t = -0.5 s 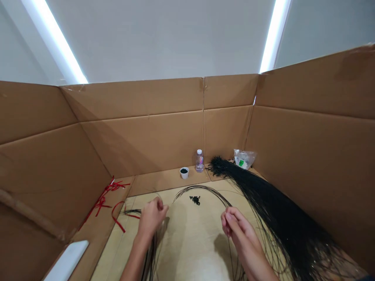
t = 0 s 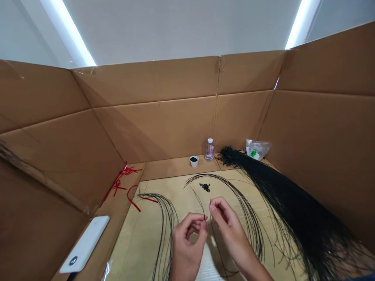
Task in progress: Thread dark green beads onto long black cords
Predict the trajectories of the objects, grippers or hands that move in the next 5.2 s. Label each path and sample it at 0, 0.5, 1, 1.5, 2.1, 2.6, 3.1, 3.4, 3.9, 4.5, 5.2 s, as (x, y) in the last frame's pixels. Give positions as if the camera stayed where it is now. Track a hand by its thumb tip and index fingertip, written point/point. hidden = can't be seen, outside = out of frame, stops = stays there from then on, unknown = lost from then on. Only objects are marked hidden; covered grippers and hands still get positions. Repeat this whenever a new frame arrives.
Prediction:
pair of long black cords: (211, 222) (208, 227) (208, 222) (209, 224) (221, 227) (217, 224) (215, 223) (216, 221) (217, 215) (220, 215) (213, 204)
single long black cord: (199, 201) (201, 200) (206, 220) (179, 228) (180, 193) stops
left hand: (208, 222)/(209, 224) (207, 232)/(211, 237) (207, 226)/(207, 235) (179, 206)/(178, 210) (220, 220)/(221, 222) (217, 221)/(218, 226) (213, 207)/(211, 205) (215, 207)/(212, 208) (214, 200)/(210, 201) (214, 192)/(213, 196) (199, 182)/(200, 185)
right hand: (210, 204)/(210, 213) (209, 204)/(207, 210) (210, 201)/(209, 209) (216, 200)/(215, 206) (222, 200)/(220, 207) (216, 203)/(215, 209) (213, 209)/(211, 217) (214, 209)/(211, 217) (213, 205)/(211, 214) (216, 196)/(215, 204) (208, 190)/(208, 193)

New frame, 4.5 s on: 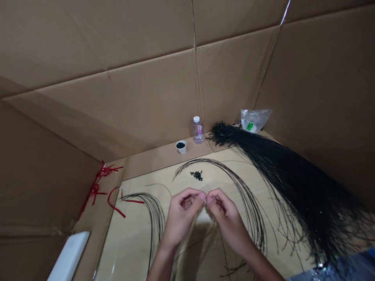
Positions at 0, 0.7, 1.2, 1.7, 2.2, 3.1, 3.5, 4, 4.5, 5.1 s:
pair of long black cords: (213, 219) (205, 199) (211, 215) stops
left hand: (203, 191)/(204, 194) (188, 173)/(190, 175) (187, 183)/(188, 181) (192, 184)/(193, 182) stops
right hand: (207, 196)/(206, 204) (198, 183)/(199, 186) (197, 190)/(199, 193) stops

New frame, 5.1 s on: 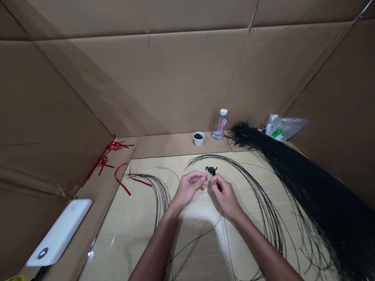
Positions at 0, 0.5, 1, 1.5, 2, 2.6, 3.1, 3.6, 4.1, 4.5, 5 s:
dark green bead: (207, 178) (207, 179) (208, 178) (208, 178) (209, 179) (209, 181) (207, 181) (210, 190) (219, 203) stops
left hand: (208, 178)/(208, 178) (208, 179)/(208, 177) (209, 179)/(208, 177) (209, 179)/(208, 177) (210, 181)/(209, 178) (212, 184)/(209, 177) (211, 181)/(209, 181) (205, 176)/(203, 178) (209, 178)/(207, 181) (205, 170)/(205, 170) (205, 176)/(203, 173)
right hand: (211, 184)/(212, 187) (211, 184)/(212, 187) (212, 184)/(212, 187) (212, 183)/(213, 186) (211, 184)/(212, 186) (210, 183)/(211, 187) (209, 181)/(209, 185) (214, 196)/(212, 198) (210, 183)/(210, 187) (213, 182)/(213, 184) (213, 182)/(213, 184)

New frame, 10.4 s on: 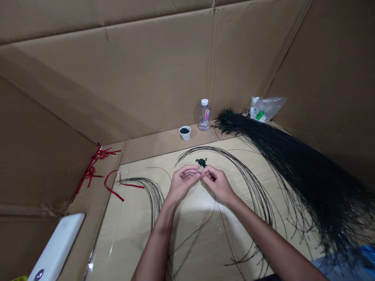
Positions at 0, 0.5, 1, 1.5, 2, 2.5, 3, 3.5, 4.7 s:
dark green bead: (200, 173) (198, 175) hidden hidden hidden (213, 194) stops
dark green bead: hidden hidden hidden (195, 160) (198, 171) stops
left hand: (201, 175)/(199, 168) (198, 172)/(193, 166) (196, 171)/(191, 166) (195, 162)/(196, 161) (199, 171)/(198, 168) stops

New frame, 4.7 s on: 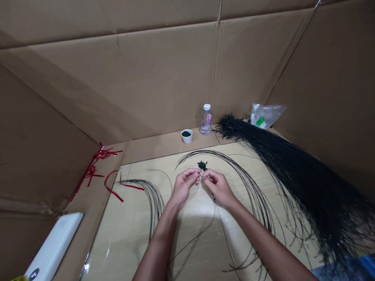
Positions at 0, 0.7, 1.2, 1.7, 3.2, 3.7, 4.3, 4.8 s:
dark green bead: (214, 199) (214, 198) (214, 199) (214, 198) (215, 191) (214, 196) stops
dark green bead: (199, 173) (201, 174) (202, 175) (202, 175) (215, 184) (213, 192) stops
right hand: (204, 180)/(204, 183) (204, 178)/(203, 182) (203, 179)/(203, 183) (204, 177)/(204, 181) (211, 173)/(213, 177) (206, 179)/(206, 182) stops

